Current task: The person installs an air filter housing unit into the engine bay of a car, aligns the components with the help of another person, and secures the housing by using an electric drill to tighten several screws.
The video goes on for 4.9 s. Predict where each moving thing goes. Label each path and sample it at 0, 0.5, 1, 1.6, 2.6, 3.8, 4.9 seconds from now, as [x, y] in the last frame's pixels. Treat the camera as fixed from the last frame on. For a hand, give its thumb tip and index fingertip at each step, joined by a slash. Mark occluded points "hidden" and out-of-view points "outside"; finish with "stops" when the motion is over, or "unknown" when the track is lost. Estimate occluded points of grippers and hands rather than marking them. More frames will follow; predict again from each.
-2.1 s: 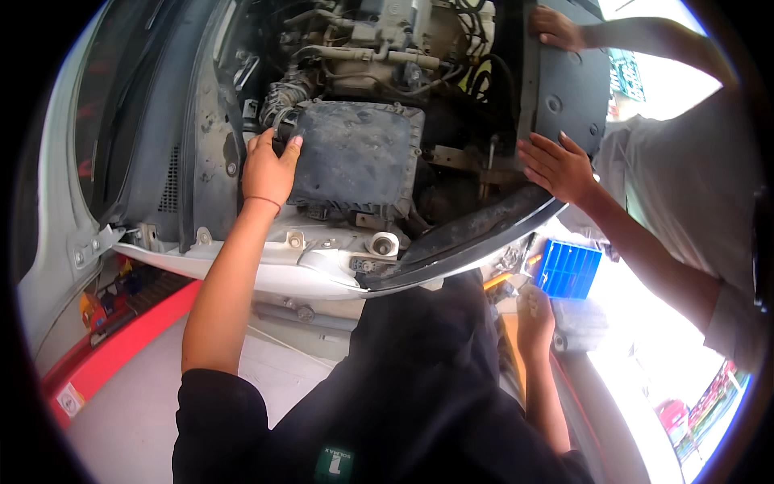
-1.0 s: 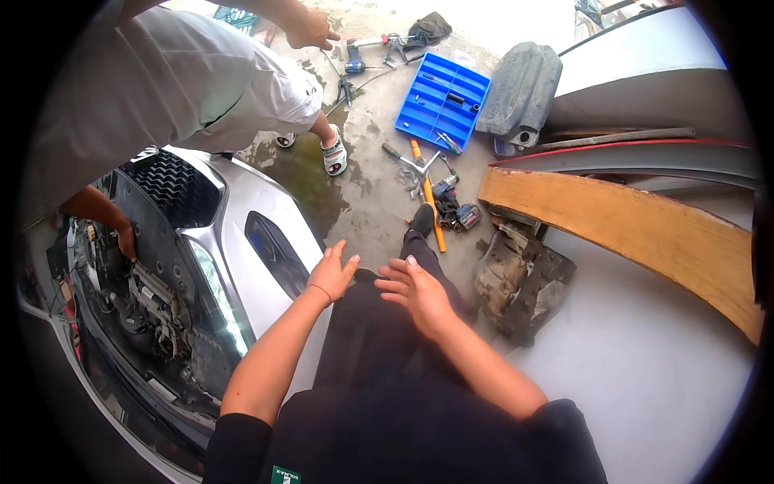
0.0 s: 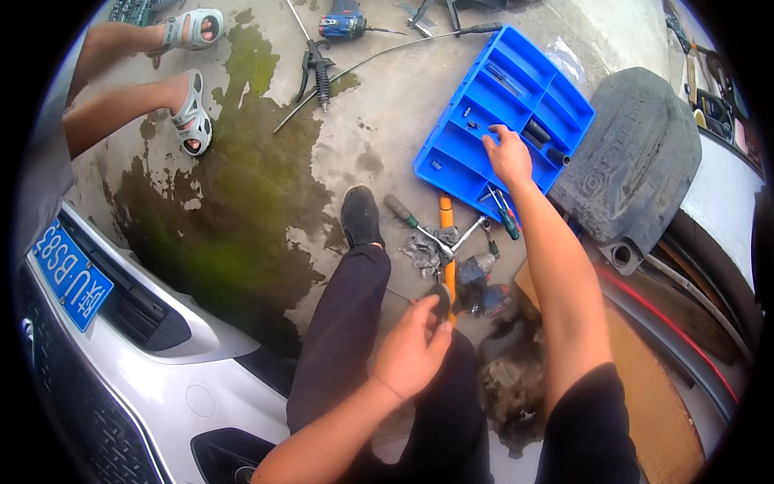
small metal bolts: [472, 125] [494, 141] outside hidden outside outside outside
left hand: [446, 329]/[432, 306] [433, 314]/[423, 285] [482, 482]/[481, 468] outside outside outside outside
right hand: [486, 137]/[495, 129] [494, 131]/[500, 134] [502, 470]/[494, 459] unknown

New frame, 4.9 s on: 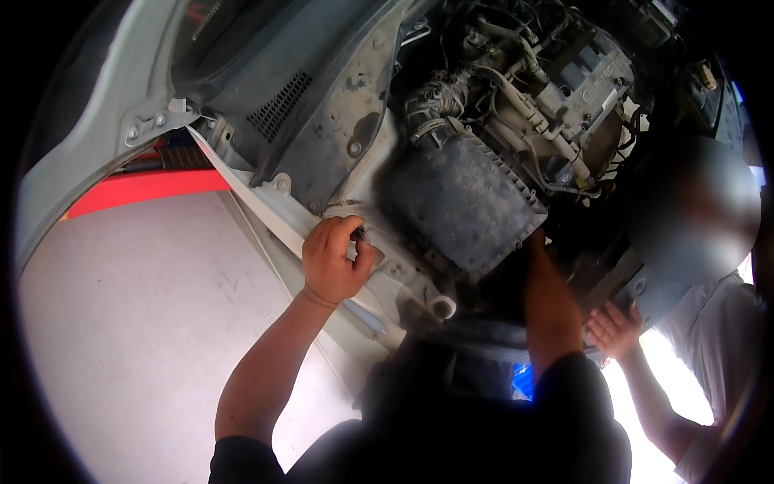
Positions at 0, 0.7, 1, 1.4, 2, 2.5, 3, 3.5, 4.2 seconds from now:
small metal bolts: [359, 234] [363, 234] [362, 235] [361, 233] [359, 231] [358, 232] [346, 236] [360, 224] [392, 317]
left hand: [361, 239]/[360, 221] [362, 239]/[362, 222] [362, 239]/[362, 222] [363, 238]/[364, 222] [361, 235]/[362, 219] [360, 238]/[359, 220] [352, 240]/[350, 224] [370, 228]/[365, 214] [397, 328]/[386, 317]

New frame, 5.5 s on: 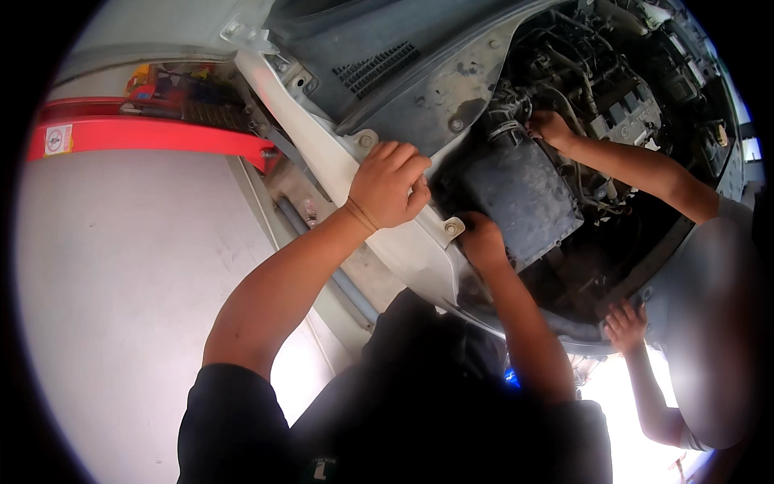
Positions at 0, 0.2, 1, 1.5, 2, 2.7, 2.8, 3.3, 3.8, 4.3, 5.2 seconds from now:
left hand: [417, 177]/[426, 164] [421, 177]/[427, 166] [476, 201]/[480, 192] [432, 196]/[433, 187] [430, 203]/[426, 193] [437, 205]/[433, 195] [439, 206]/[435, 195] [437, 203]/[432, 195] [436, 201]/[427, 193] [427, 193]/[446, 203] [428, 183]/[446, 195]
right hand: [458, 223]/[459, 214] [459, 218]/[460, 211] [488, 197]/[481, 194] [537, 285]/[547, 278] [527, 289]/[536, 283] stops

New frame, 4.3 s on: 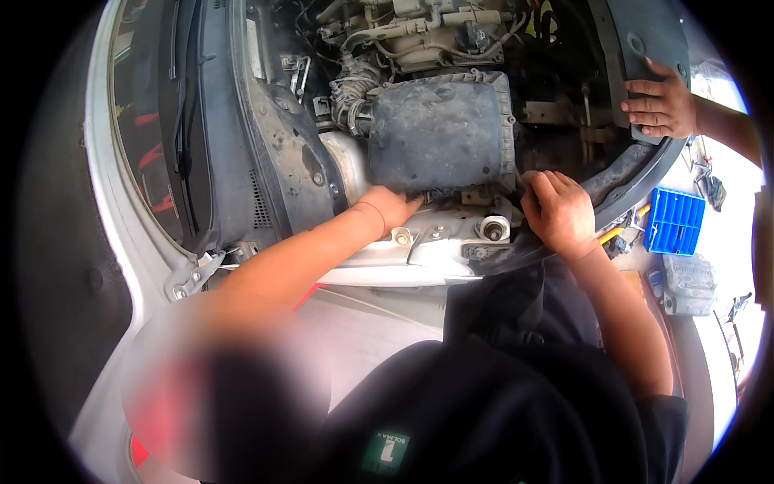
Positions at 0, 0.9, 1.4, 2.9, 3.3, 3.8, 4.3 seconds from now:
left hand: [395, 211]/[420, 196] [386, 206]/[412, 192] [378, 193]/[390, 171] [679, 167]/[669, 161] [684, 141]/[685, 136] [663, 119]/[669, 115] [659, 123]/[666, 113]
right hand: [531, 193]/[531, 181] [528, 196]/[531, 184] [514, 190]/[524, 181] [663, 323]/[659, 319] [652, 289]/[648, 286] [614, 287]/[610, 284] [615, 272]/[611, 269]

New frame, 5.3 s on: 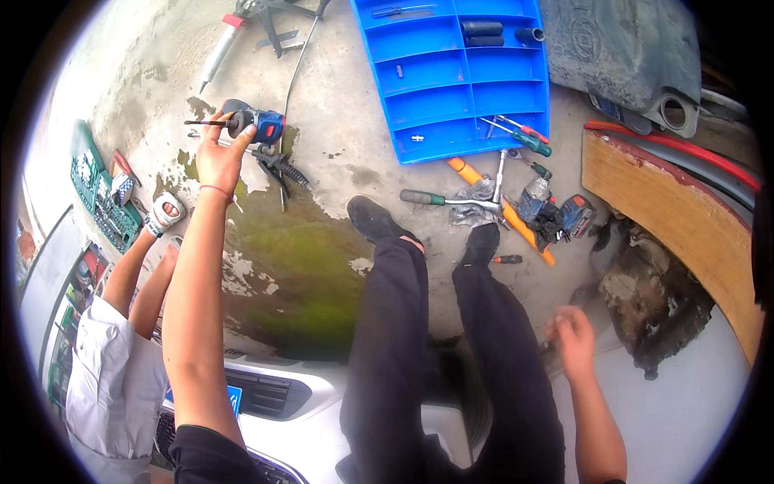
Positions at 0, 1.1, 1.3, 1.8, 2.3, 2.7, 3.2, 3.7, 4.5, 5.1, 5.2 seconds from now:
blue cordless impact driver: [256, 125] [545, 394] [547, 386] [576, 350] [605, 349] [634, 378] [594, 360] [593, 347] [593, 344] stops
long screwdriver bit: [202, 122] [504, 190] [472, 163] [403, 115] hidden hidden hidden hidden hidden hidden hidden
socket extension bar with dark sleeve: hidden hidden hidden hidden hidden hidden hidden [567, 251] [567, 251] [576, 266] [570, 269]
dark work glove: [548, 223] [548, 223] [548, 223] [548, 223] [548, 223] [548, 223] [548, 223] [535, 246] stops
left hand: [254, 132]/[236, 114] [482, 198]/[503, 211] [462, 175]/[475, 185] [441, 209]/[432, 211] [429, 334]/[426, 323] [515, 332]/[503, 315] [549, 253]/[531, 239] [535, 260]/[527, 258] [538, 225]/[528, 217] [536, 236]/[530, 231] [533, 245]/[527, 239]
right hand: [559, 317]/[555, 312] [550, 386]/[553, 346] [540, 396]/[560, 354] [556, 375]/[569, 350] [591, 366]/[593, 356] [612, 390]/[613, 381] [576, 377]/[576, 375] [578, 367]/[576, 365] [578, 365]/[576, 365] [577, 364]/[573, 357] [577, 364]/[573, 357]

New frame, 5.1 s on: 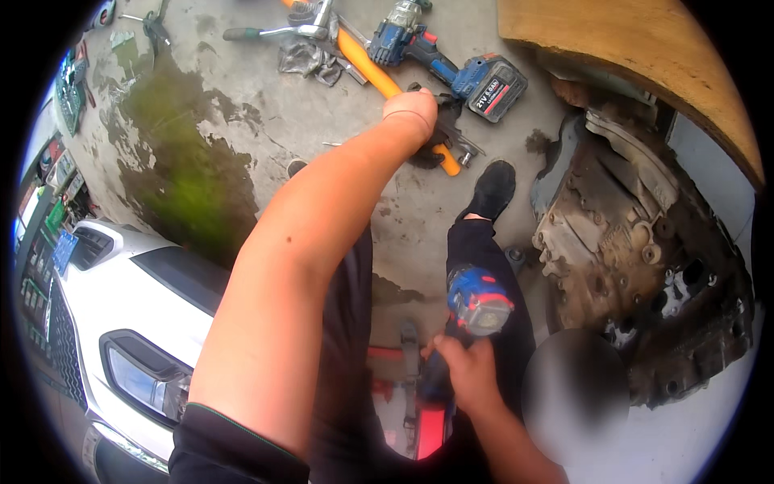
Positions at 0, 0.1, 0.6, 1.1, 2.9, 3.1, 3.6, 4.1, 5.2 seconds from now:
blue cordless impact driver: [479, 304] [478, 301] [461, 296] [420, 324] outside hidden outside outside outside
socket extension bar with dark sleeve: [464, 142] [446, 140] [406, 222] [345, 247] outside hidden outside outside outside
left hand: [424, 109]/[419, 105] [416, 121]/[410, 115] [417, 239]/[414, 249] [398, 245]/[412, 255] outside unknown
right hand: [438, 340]/[439, 324] [439, 338]/[439, 323] [429, 335]/[429, 318] [401, 361]/[410, 340] outside unknown

